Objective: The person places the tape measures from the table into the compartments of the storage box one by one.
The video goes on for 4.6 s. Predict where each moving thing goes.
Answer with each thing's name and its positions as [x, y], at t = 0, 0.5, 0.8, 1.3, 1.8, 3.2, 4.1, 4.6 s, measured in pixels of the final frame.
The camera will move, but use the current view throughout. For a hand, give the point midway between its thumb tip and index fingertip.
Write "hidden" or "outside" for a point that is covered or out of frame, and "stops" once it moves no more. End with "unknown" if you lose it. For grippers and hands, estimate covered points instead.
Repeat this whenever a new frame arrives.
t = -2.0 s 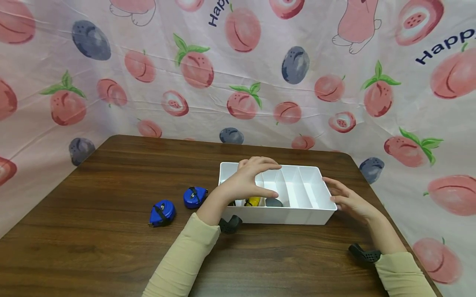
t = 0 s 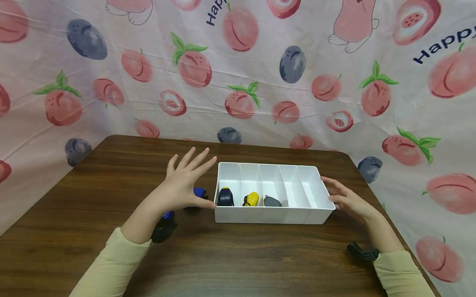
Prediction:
left hand: [208, 181] [193, 185] [183, 189] [171, 193] [163, 193] [155, 206] [154, 211] [155, 211]

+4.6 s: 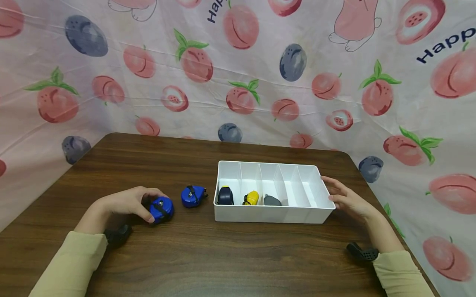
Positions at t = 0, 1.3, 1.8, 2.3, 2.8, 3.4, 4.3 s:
blue tape measure with black strap: [161, 209] [163, 192] [163, 186] [167, 180] [167, 174] [172, 167] [187, 162]
left hand: [154, 209] [158, 191] [160, 186] [164, 180] [163, 175] [167, 165] [183, 161]

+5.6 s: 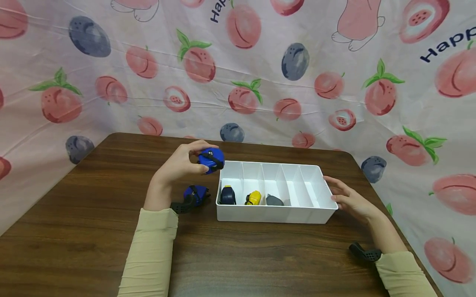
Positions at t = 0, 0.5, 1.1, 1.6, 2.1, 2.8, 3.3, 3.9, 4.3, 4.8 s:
blue tape measure with black strap: [211, 160] [228, 161] [248, 163] [263, 167] [277, 170] [291, 174] [297, 181] [300, 188] [299, 192] [298, 195]
left hand: [206, 159] [222, 159] [242, 162] [257, 166] [272, 169] [285, 174] [290, 180] [293, 188] [292, 192] [294, 194]

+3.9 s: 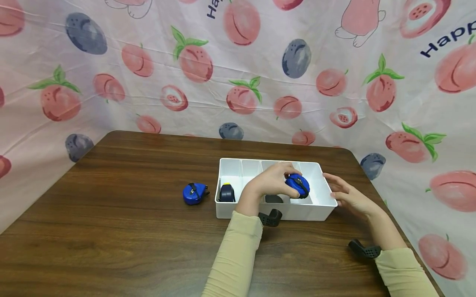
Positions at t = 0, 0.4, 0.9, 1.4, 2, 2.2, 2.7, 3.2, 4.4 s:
blue tape measure with black strap: [297, 186] [297, 190] [296, 192] [296, 198] stops
left hand: [291, 186] [291, 190] [293, 192] [294, 195] [295, 191] [296, 190] [297, 187] [301, 181] [289, 173]

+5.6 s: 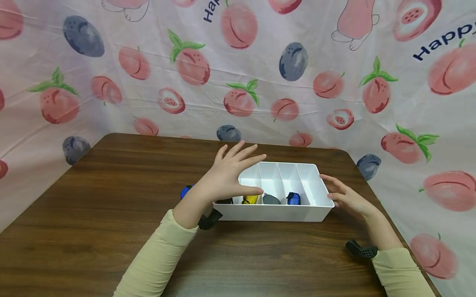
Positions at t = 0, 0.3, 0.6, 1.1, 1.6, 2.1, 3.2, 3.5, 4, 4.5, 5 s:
left hand: [255, 173] [242, 170] [228, 168] [214, 169] [204, 172] [194, 179] [187, 185] [186, 189] [187, 190] [187, 194] [188, 194]

